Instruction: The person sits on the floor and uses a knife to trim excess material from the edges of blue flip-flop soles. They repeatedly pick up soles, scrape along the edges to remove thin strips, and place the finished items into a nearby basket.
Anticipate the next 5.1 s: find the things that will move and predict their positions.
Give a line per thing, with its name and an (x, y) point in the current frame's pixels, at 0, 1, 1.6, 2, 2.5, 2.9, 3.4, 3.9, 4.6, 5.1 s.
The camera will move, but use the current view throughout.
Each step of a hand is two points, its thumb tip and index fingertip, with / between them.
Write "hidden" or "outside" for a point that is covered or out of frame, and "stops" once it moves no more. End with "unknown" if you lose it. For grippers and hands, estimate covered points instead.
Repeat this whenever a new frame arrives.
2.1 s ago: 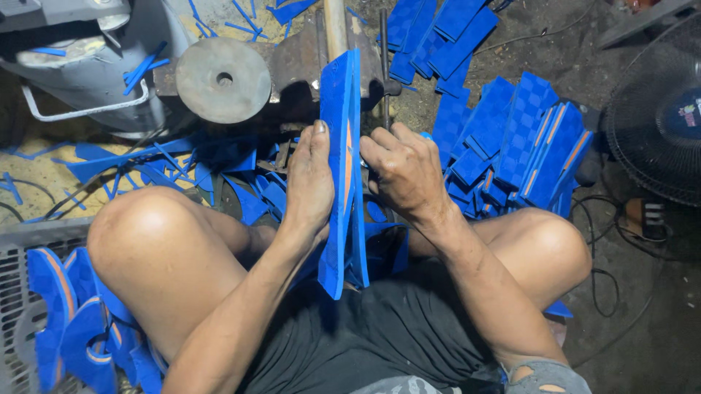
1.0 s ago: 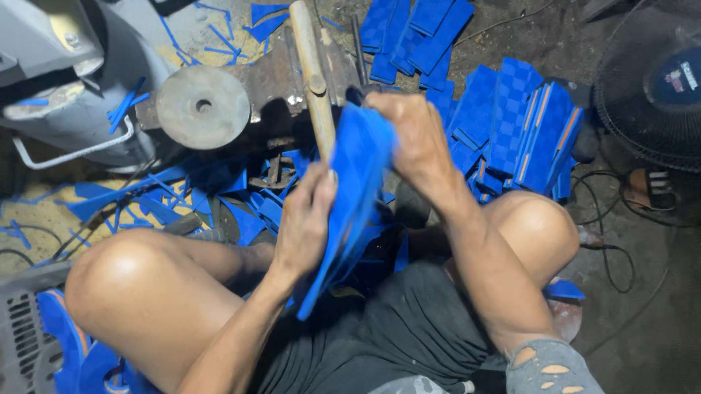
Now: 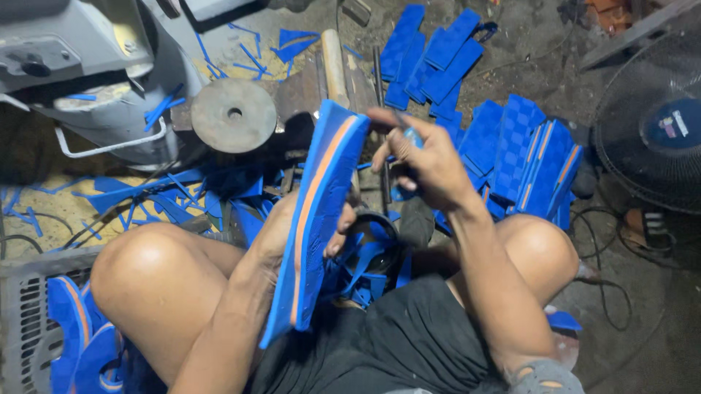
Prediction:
blue flip-flop sole with orange stripe: (314, 213) (290, 129) (300, 136) (294, 136) (303, 135) (315, 137) (338, 143) (338, 153) (346, 179) (356, 197)
blue-handled knife: (409, 148) (335, 194) (400, 164) (393, 159) hidden hidden hidden hidden hidden (434, 132)
left hand: (322, 181)/(348, 194) (249, 118)/(294, 119) (259, 124)/(267, 142) (261, 124)/(271, 114) (282, 125)/(295, 118) (304, 132)/(314, 132) (311, 132)/(334, 135) (315, 137)/(331, 139) (330, 156)/(346, 155) (339, 180)/(351, 175)
right hand: (389, 144)/(368, 129) (348, 192)/(335, 169) (335, 179)/(340, 167) (341, 188)/(336, 179) (338, 185)/(339, 170) (341, 179)/(350, 169) (352, 165)/(356, 150) (350, 178)/(358, 162) (356, 167)/(362, 152) (375, 138)/(378, 131)

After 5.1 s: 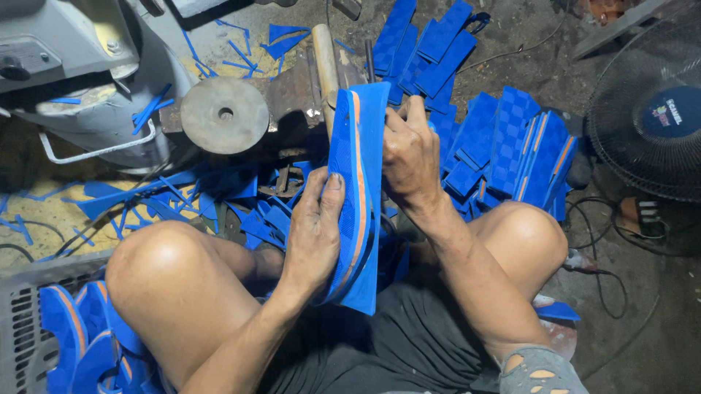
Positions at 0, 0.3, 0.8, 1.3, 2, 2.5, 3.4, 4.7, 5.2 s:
blue flip-flop sole with orange stripe: (353, 197) (343, 207) (344, 223) (336, 218) (335, 225) (340, 231) (329, 233) (262, 132) (272, 129)
blue-handled knife: (430, 128) (415, 138) (414, 135) (377, 154) (368, 172) (377, 158) (394, 134) (334, 218) (333, 218)
left hand: (335, 180)/(346, 175) (313, 154)/(338, 156) (315, 163)/(335, 158) (322, 167)/(345, 175) (320, 170)/(337, 190) (333, 183)/(350, 204) (332, 172)/(357, 196) (239, 132)/(267, 147) (254, 134)/(281, 150)
right hand: (370, 136)/(373, 129) (353, 154)/(356, 149) (350, 154)/(351, 147) (383, 157)/(369, 146) (375, 178)/(355, 159) (374, 186)/(362, 182) (362, 134)/(366, 133) (340, 225)/(326, 202) (339, 221)/(337, 204)

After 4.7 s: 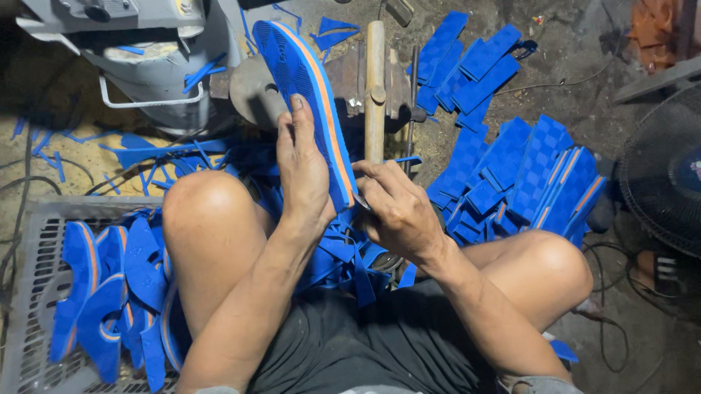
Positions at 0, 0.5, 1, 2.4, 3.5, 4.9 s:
blue flip-flop sole with orange stripe: (312, 109) (322, 108) (350, 134) (369, 171) (375, 169) (378, 162)
blue-handled knife: (363, 204) (360, 204) (431, 168) (431, 172) hidden hidden
left hand: (292, 104)/(314, 125) (306, 109)/(326, 129) (335, 129)/(358, 145) (364, 178)/(361, 168) (371, 186)/(363, 173) (368, 187)/(363, 175)
right hand: (366, 212)/(360, 186) (365, 209)/(368, 191) (383, 169)/(384, 166) (420, 162)/(442, 155) (409, 140)/(415, 146) (406, 142)/(408, 147)

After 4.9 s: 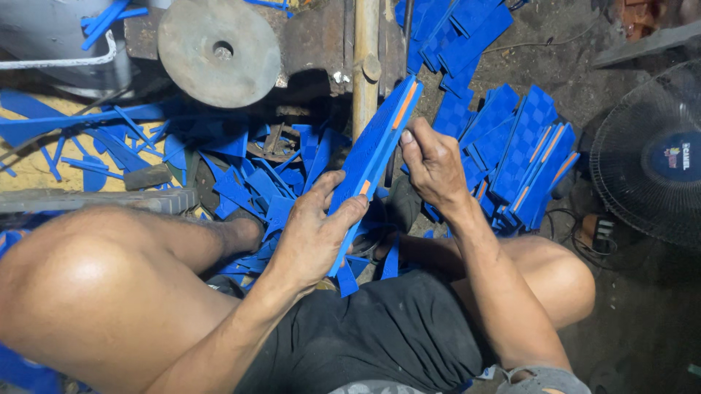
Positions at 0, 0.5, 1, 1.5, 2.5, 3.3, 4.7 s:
blue flip-flop sole with orange stripe: (372, 164) (371, 168) (371, 169) (379, 163) (393, 167) (403, 205) (369, 184)
blue-handled knife: hidden hidden (389, 222) (395, 237) (414, 257) (495, 196) hidden
left hand: (363, 201)/(352, 176) (363, 203)/(350, 173) (355, 208)/(346, 170) (355, 212)/(355, 175) (360, 219)/(352, 177) (364, 218)/(386, 221) (347, 177)/(353, 186)
right hand: (404, 134)/(405, 139) (395, 138)/(389, 137) (381, 156)/(367, 166) (381, 172)/(369, 185) (383, 201)/(390, 220) (504, 160)/(488, 127) (403, 169)/(401, 161)

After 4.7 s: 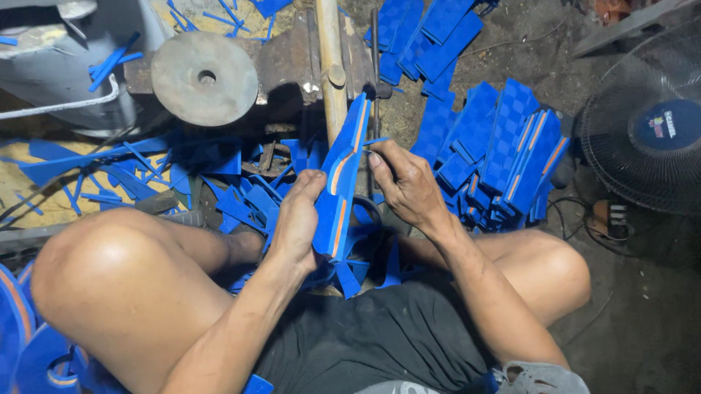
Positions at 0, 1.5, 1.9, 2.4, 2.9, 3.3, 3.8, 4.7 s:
blue flip-flop sole with orange stripe: (344, 177) (341, 182) (349, 174) (357, 164) (377, 154) (382, 163) (349, 129) (316, 149)
blue-handled knife: hidden hidden (369, 231) (378, 255) (395, 264) (404, 273) (403, 215) (410, 152)
left hand: (323, 173)/(330, 181) (319, 172)/(335, 178) (324, 163)/(341, 166) (326, 158)/(345, 159) (337, 161)/(352, 157) (342, 166)/(353, 160) (309, 143)/(318, 136) (289, 148)/(307, 151)
right hand: (372, 159)/(370, 152) (350, 162)/(345, 152) (360, 167)/(343, 169) (356, 190)/(343, 206) (359, 210)/(359, 226) (361, 221)/(366, 239) (389, 190)/(381, 189) (384, 153)/(393, 142)

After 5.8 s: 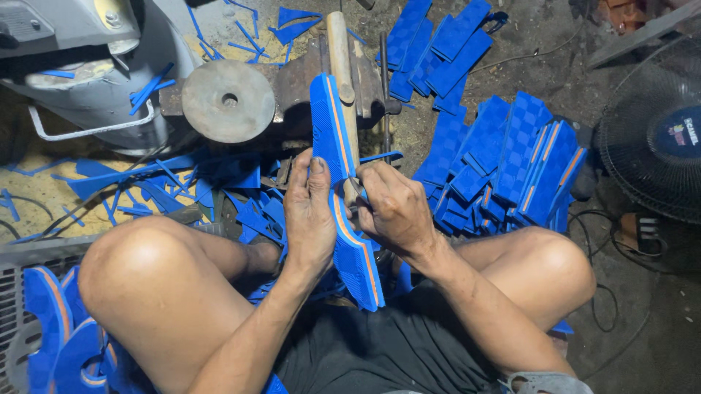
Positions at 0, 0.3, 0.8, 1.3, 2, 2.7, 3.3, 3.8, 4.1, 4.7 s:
blue flip-flop sole with orange stripe: (342, 192) (351, 201) (375, 227) (325, 220) (250, 112) (271, 131) (319, 147) (263, 142) (238, 135) (323, 125)
blue-handled knife: (361, 193) (357, 198) (388, 171) (423, 140) (341, 224) (384, 196) (364, 207) (345, 216) (352, 198) (367, 208)
left hand: (317, 162)/(332, 154) (329, 169)/(342, 163) (349, 182)/(356, 171) (316, 170)/(347, 171) (226, 131)/(255, 119) (247, 136)/(278, 140) (303, 158)/(324, 168) (238, 152)/(277, 147) (235, 164)/(236, 164) (285, 143)/(314, 160)
right hand: (357, 198)/(361, 182) (367, 190)/(367, 176) (380, 155)/(388, 148) (419, 123)/(395, 117) (342, 227)/(333, 206) (344, 229)/(338, 208) (347, 183)/(353, 176) (309, 235)/(334, 210) (319, 212)/(351, 210) (372, 211)/(362, 202)

